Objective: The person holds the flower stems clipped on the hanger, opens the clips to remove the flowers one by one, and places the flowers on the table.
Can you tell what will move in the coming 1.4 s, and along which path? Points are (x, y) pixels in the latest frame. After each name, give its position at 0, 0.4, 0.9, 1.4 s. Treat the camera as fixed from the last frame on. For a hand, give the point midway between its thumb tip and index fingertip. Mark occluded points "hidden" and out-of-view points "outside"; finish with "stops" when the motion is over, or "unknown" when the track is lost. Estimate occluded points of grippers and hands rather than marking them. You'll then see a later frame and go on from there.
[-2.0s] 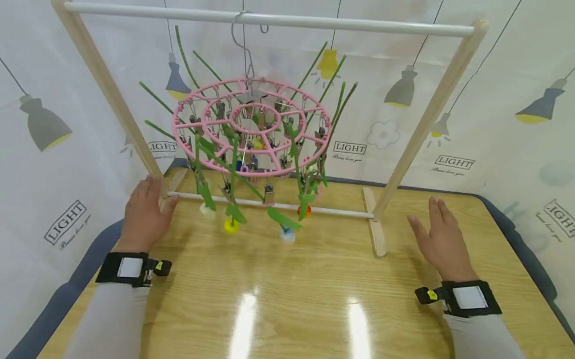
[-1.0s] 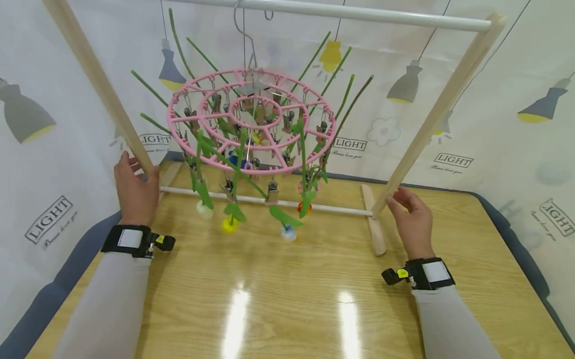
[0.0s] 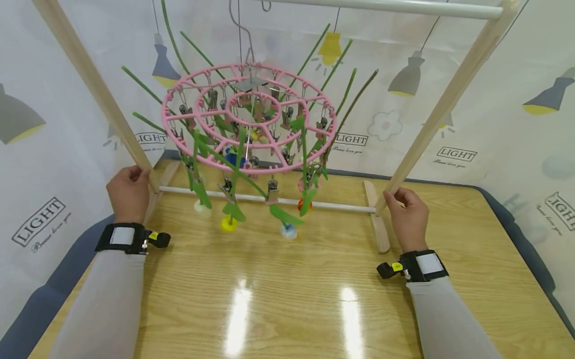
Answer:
pink round clip hanger: (251, 114) (252, 115) (262, 118) (266, 119)
left hand: (153, 168) (154, 172) (160, 172) (163, 174)
right hand: (383, 189) (387, 192) (394, 193) (399, 200)

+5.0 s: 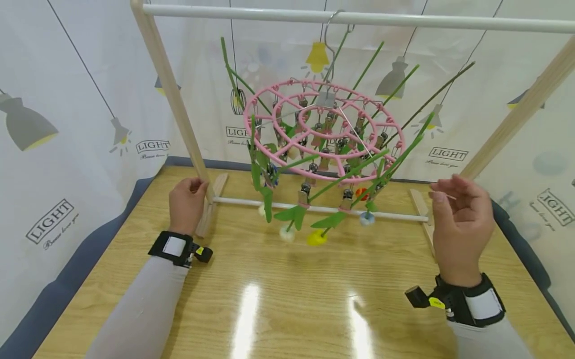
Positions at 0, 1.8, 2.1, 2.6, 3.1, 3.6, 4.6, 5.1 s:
yellow artificial tulip: (334, 218) (332, 224) (332, 224) (333, 224) (349, 205) (336, 225) (336, 226) (348, 232)
left hand: (211, 181) (200, 168) (205, 163) (329, 215) (345, 197) (342, 199) (341, 202) (341, 197)
right hand: (435, 186) (332, 221) (333, 222) (332, 221) (331, 219) (330, 223) (331, 225) (343, 231)

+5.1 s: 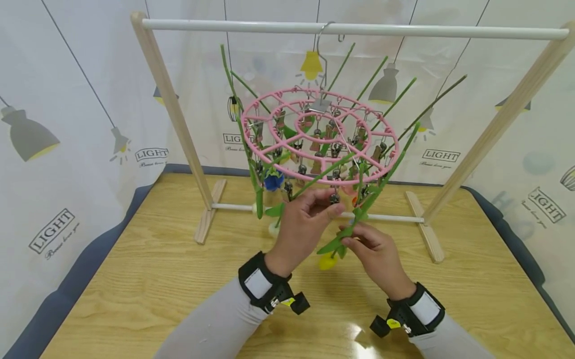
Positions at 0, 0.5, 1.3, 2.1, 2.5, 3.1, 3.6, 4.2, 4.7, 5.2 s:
yellow artificial tulip: (346, 233) (363, 233) (438, 197) (470, 219) (474, 241) (476, 245) (467, 245) (469, 247) (456, 249) (456, 249)
left hand: (338, 199) (339, 200) (337, 199) (338, 200) (338, 200) (340, 199) (339, 198) (340, 198) (337, 213) (302, 207)
right hand: (341, 233) (361, 232) (456, 203) (470, 220) (477, 234) (476, 243) (470, 244) (471, 242) (438, 221) (341, 235)

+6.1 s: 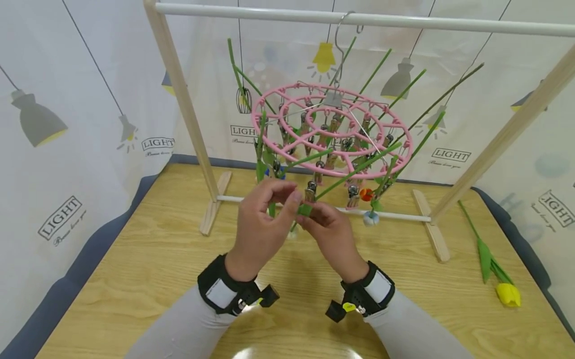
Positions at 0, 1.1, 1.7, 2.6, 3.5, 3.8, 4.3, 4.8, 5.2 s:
white artificial tulip: (305, 209) (306, 217) (306, 219) (308, 221) (318, 232) (327, 238) (377, 237) (471, 211) (486, 208)
right hand: (298, 210) (300, 219) (300, 220) (299, 221) (309, 234) (316, 240) (362, 237) (450, 209) (470, 212)

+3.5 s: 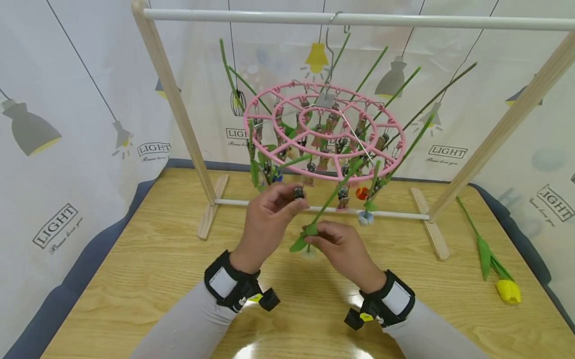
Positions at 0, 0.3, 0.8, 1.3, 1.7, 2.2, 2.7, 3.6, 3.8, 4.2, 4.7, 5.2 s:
white artificial tulip: (311, 229) (319, 234) (368, 230) (461, 200) (479, 200) (456, 228) (450, 242) (450, 246) (451, 248) (439, 249) stops
white artificial tulip: (273, 175) (273, 175) (273, 175) (273, 175) (273, 175) (273, 175) (273, 175) (273, 175) (273, 175) (273, 175) (273, 175) (264, 196)
left hand: (306, 196) (304, 194) (303, 193) (304, 193) (303, 192) (303, 192) (303, 192) (306, 196) (301, 199) (263, 172) stops
right hand: (306, 234) (313, 240) (360, 236) (447, 206) (468, 208) (454, 228) (451, 238) (451, 238) (451, 239) (428, 229) (317, 224) (270, 195)

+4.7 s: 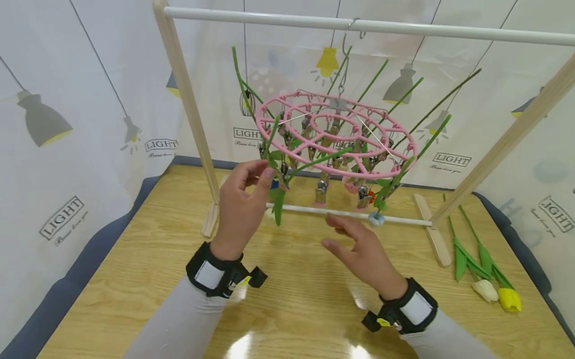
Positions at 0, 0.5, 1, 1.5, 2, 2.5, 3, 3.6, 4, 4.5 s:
white artificial tulip: (279, 198) (279, 197) (284, 195) (291, 202) (304, 209) (319, 215) (322, 217) (322, 216) (323, 215) (335, 227)
left hand: (273, 168) (274, 169) (276, 171) (288, 177) (305, 184) (323, 190) (325, 193) (322, 193) (318, 190) (316, 185)
right hand: (325, 226) (280, 196) (280, 196) (285, 203) (297, 210) (315, 216) (317, 218) (318, 217) (318, 221) (328, 231)

